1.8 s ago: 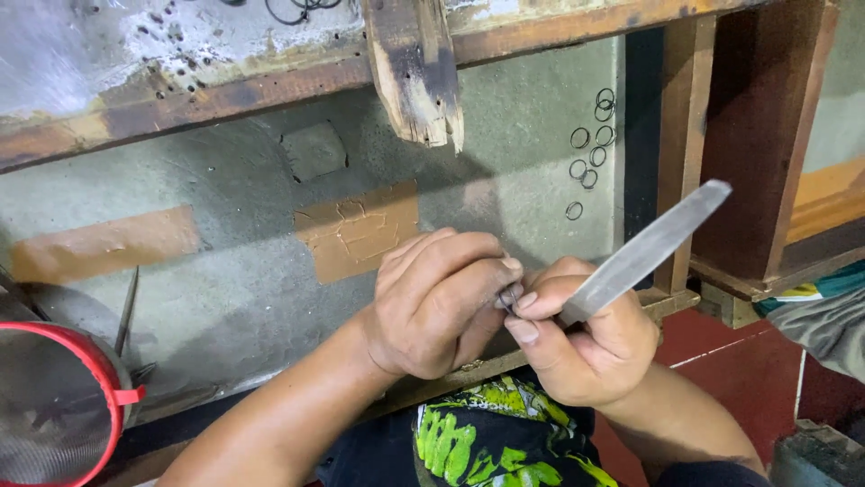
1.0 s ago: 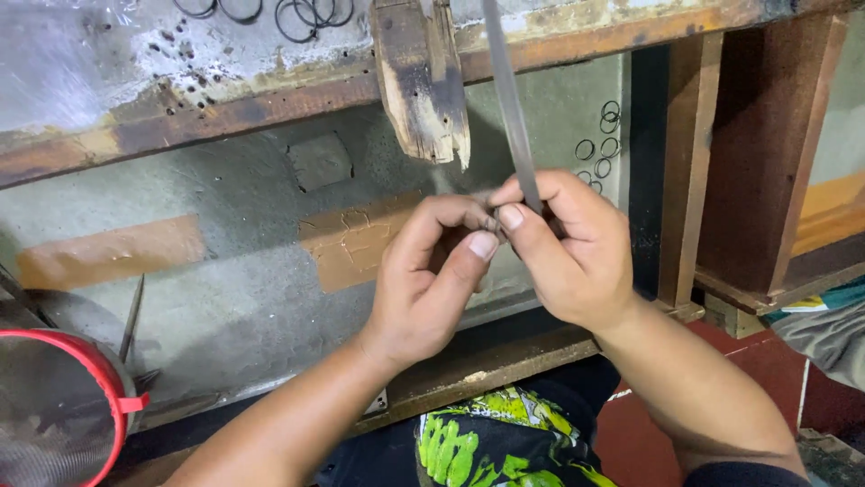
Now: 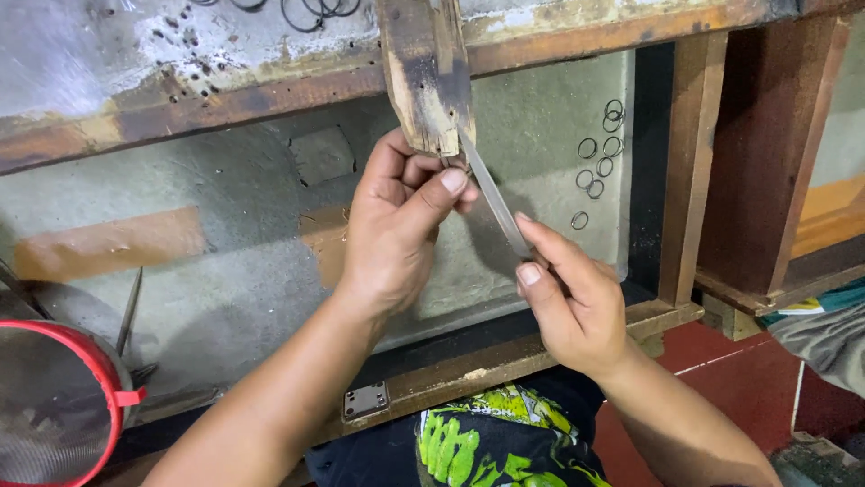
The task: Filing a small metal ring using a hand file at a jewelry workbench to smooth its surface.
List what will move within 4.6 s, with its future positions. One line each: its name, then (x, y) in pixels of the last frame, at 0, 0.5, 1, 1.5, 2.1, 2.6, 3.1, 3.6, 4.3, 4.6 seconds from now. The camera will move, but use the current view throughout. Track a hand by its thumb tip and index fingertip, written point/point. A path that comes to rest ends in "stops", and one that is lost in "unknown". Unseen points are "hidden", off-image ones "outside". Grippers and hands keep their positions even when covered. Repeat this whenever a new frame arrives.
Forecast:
steel hand file: (497, 203) (511, 206) (515, 211) (508, 217) (509, 217) (505, 219) (502, 217) (505, 205) (501, 188) (471, 132)
left hand: (457, 178)/(439, 152) (469, 185)/(467, 157) (462, 183)/(450, 182) (460, 179)/(451, 175) (456, 177)/(448, 165) stops
right hand: (527, 272)/(524, 221) (533, 277)/(540, 232) (534, 281)/(540, 237) (533, 285)/(536, 242) (532, 283)/(534, 240) (525, 286)/(528, 242) (521, 287)/(527, 245) (532, 272)/(536, 233) (527, 258)/(531, 221) (502, 217)/(503, 179)

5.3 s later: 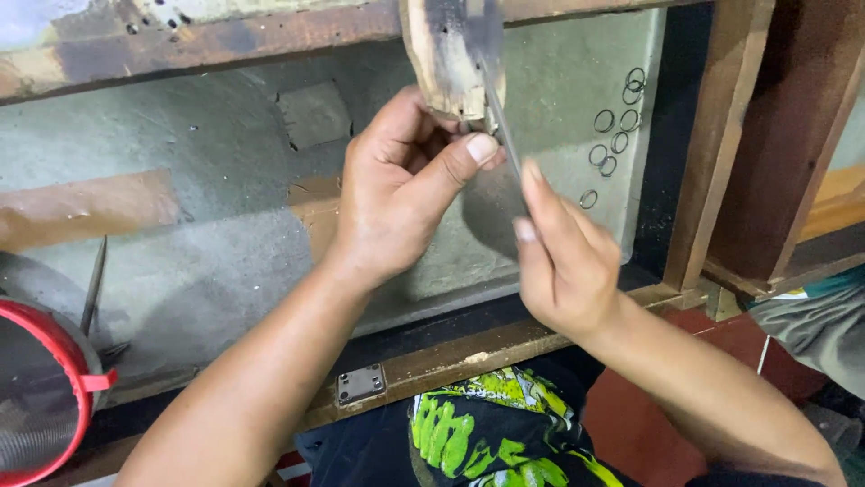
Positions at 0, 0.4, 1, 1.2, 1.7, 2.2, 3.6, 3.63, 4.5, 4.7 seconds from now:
steel hand file: (504, 133) (489, 90) (509, 145) (488, 87) (483, 69) (576, 80) (561, 92) (554, 91) (506, 78) (518, 142)
small dark metal ring: (489, 131) (489, 130) (490, 131) (488, 131) (488, 132) (503, 159) (524, 193) (518, 183) (484, 140) (490, 136)
left hand: (490, 146)/(474, 129) (487, 145)/(475, 126) (492, 144)/(481, 132) (489, 144)/(473, 131) (488, 143)/(472, 131) (504, 189)/(496, 131) (521, 218)/(509, 169) (516, 211)/(506, 163) (476, 150)/(472, 117) (483, 148)/(483, 119)
right hand: (525, 219)/(535, 181) (520, 196)/(529, 150) (532, 233)/(538, 193) (511, 181)/(522, 130) (504, 168)/(513, 107) (565, 191)/(579, 123) (543, 196)/(527, 213) (537, 189)/(523, 207) (513, 173)/(507, 105) (539, 233)/(553, 173)

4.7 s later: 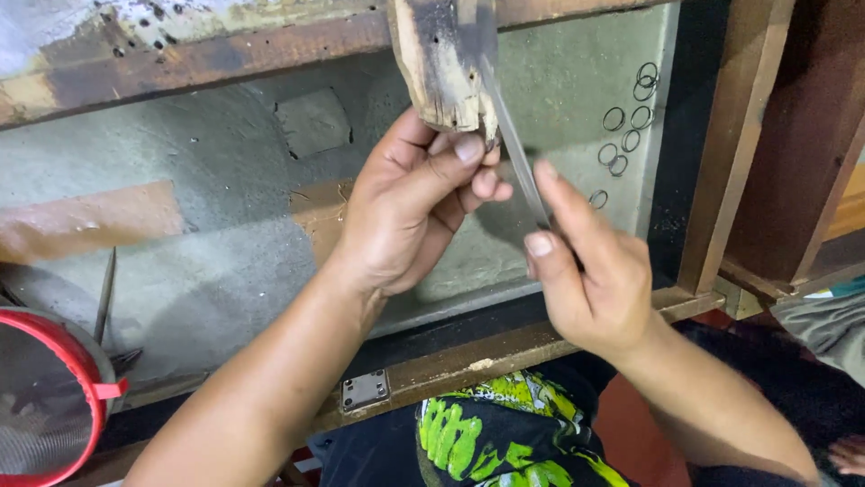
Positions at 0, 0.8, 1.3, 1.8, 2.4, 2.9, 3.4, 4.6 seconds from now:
steel hand file: (515, 149) (508, 150) (508, 135) (509, 125) (524, 93) (527, 172) (531, 152) (519, 156)
small dark metal ring: (487, 143) (488, 130) (491, 129) (489, 130) (495, 125) (490, 128) (490, 128) (482, 131)
left hand: (479, 155)/(479, 125) (482, 136)/(483, 114) (481, 130)/(485, 115) (483, 130)/(482, 119) (480, 127)/(482, 105) (482, 127)/(483, 108) (481, 127)/(482, 108) (476, 120)/(477, 124)
right hand: (539, 242)/(551, 181) (522, 240)/(532, 192) (525, 226)/(533, 176) (524, 213)/(533, 159) (536, 181)/(554, 108) (552, 250)/(556, 212) (557, 231)/(563, 188) (553, 227)/(553, 182)

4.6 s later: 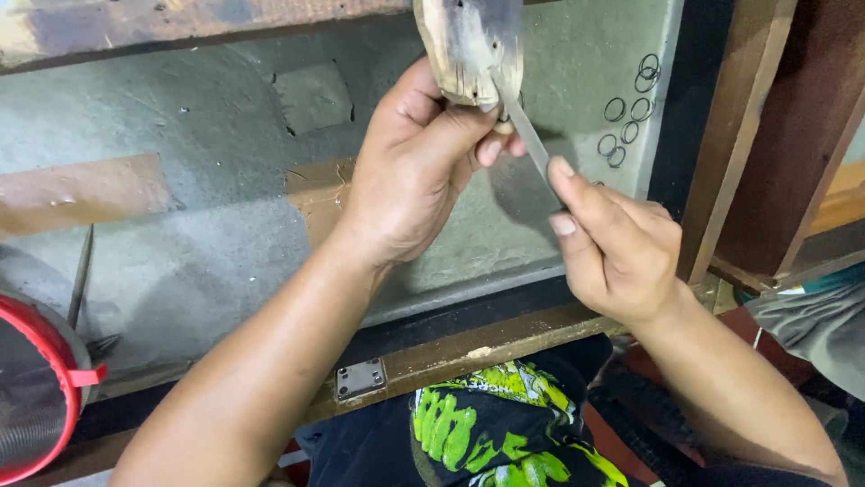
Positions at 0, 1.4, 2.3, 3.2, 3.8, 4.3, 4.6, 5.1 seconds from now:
steel hand file: (530, 141) (626, 78) (600, 138) (680, 145) (651, 116) (619, 108) (560, 82) (506, 64)
small dark metal ring: (501, 110) (516, 132) (547, 193) (552, 206) (547, 196) (536, 194) (511, 147) (513, 136)
left hand: (496, 98)/(497, 102) (509, 141)/(521, 121) (533, 204)/(544, 173) (541, 205)/(558, 207) (542, 207)/(551, 187) (520, 187)/(542, 194) (497, 142)/(510, 161) (502, 142)/(495, 166)
right hand: (560, 215)/(564, 168) (571, 172)/(573, 137) (557, 210)/(559, 202) (591, 216)/(593, 204) (577, 204)/(574, 215) (564, 192)/(552, 194) (589, 181)/(558, 153) (552, 173)/(541, 157)

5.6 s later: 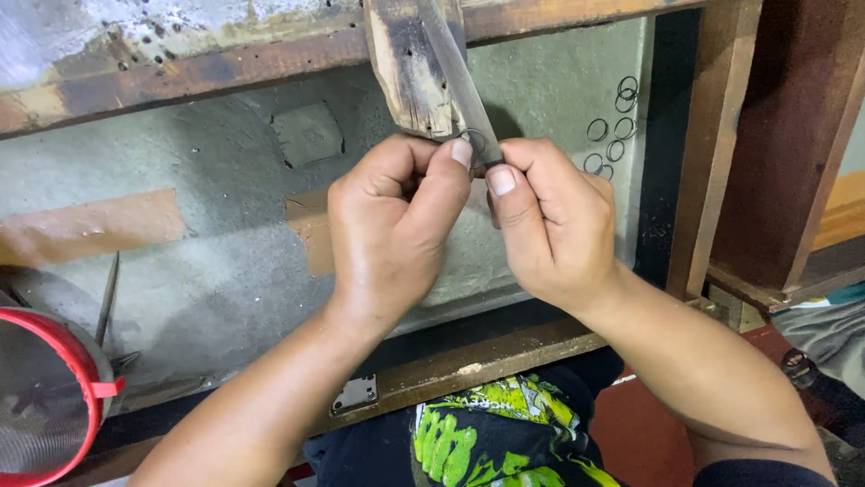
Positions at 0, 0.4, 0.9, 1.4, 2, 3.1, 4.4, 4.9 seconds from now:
steel hand file: (461, 84) (453, 88) (480, 103) (473, 127) (460, 99) (510, 145) (474, 100) (470, 103)
left hand: (461, 149)/(449, 194) (459, 147)/(447, 195) (460, 149)/(441, 197) (463, 149)/(444, 198) (462, 147)/(445, 192) (460, 145)/(440, 198) (457, 137)/(446, 186) (456, 135)/(431, 190)
right hand: (502, 175)/(491, 169) (499, 177)/(495, 159) (524, 195)/(510, 185) (522, 205)/(513, 201) (514, 181)/(504, 178) (549, 215)/(532, 208) (514, 194)/(507, 175) (506, 199)/(501, 182)

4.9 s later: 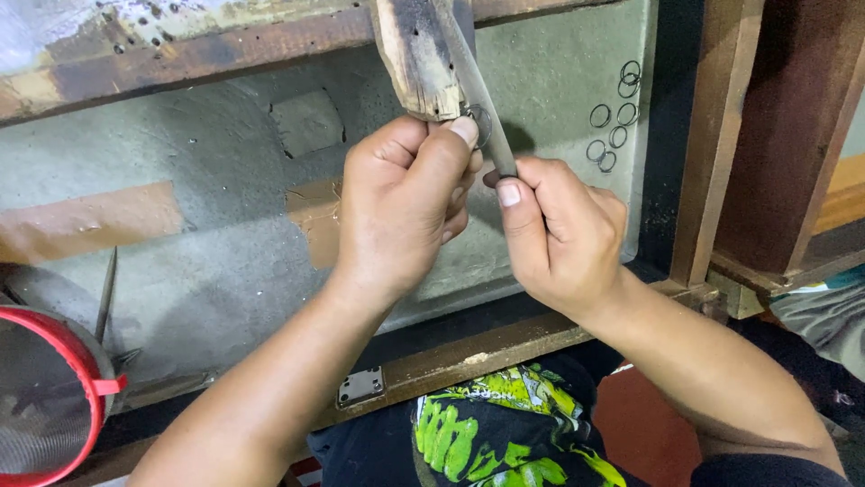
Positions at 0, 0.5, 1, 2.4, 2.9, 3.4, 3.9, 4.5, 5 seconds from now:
steel hand file: (477, 92) (496, 144) (475, 88) (639, 223) (678, 210) (689, 203) (672, 221) (589, 177) (588, 188)
small dark metal ring: (473, 126) (478, 125) (475, 124) (542, 265) (562, 269) (577, 274) (546, 258) (505, 231) (514, 237)
left hand: (465, 124)/(440, 180) (466, 124)/(470, 172) (464, 126)/(432, 182) (528, 258)/(551, 249) (545, 269)/(566, 272) (569, 300)/(568, 285) (545, 264)/(548, 242) (512, 227)/(536, 229) (521, 237)/(536, 239)
right hand: (515, 189)/(509, 172) (525, 219)/(514, 211) (514, 184)/(505, 177) (552, 261)/(550, 244) (561, 255)/(568, 236) (569, 252)/(573, 236) (566, 257)/(575, 242) (551, 244)/(540, 209) (544, 249)/(543, 220)

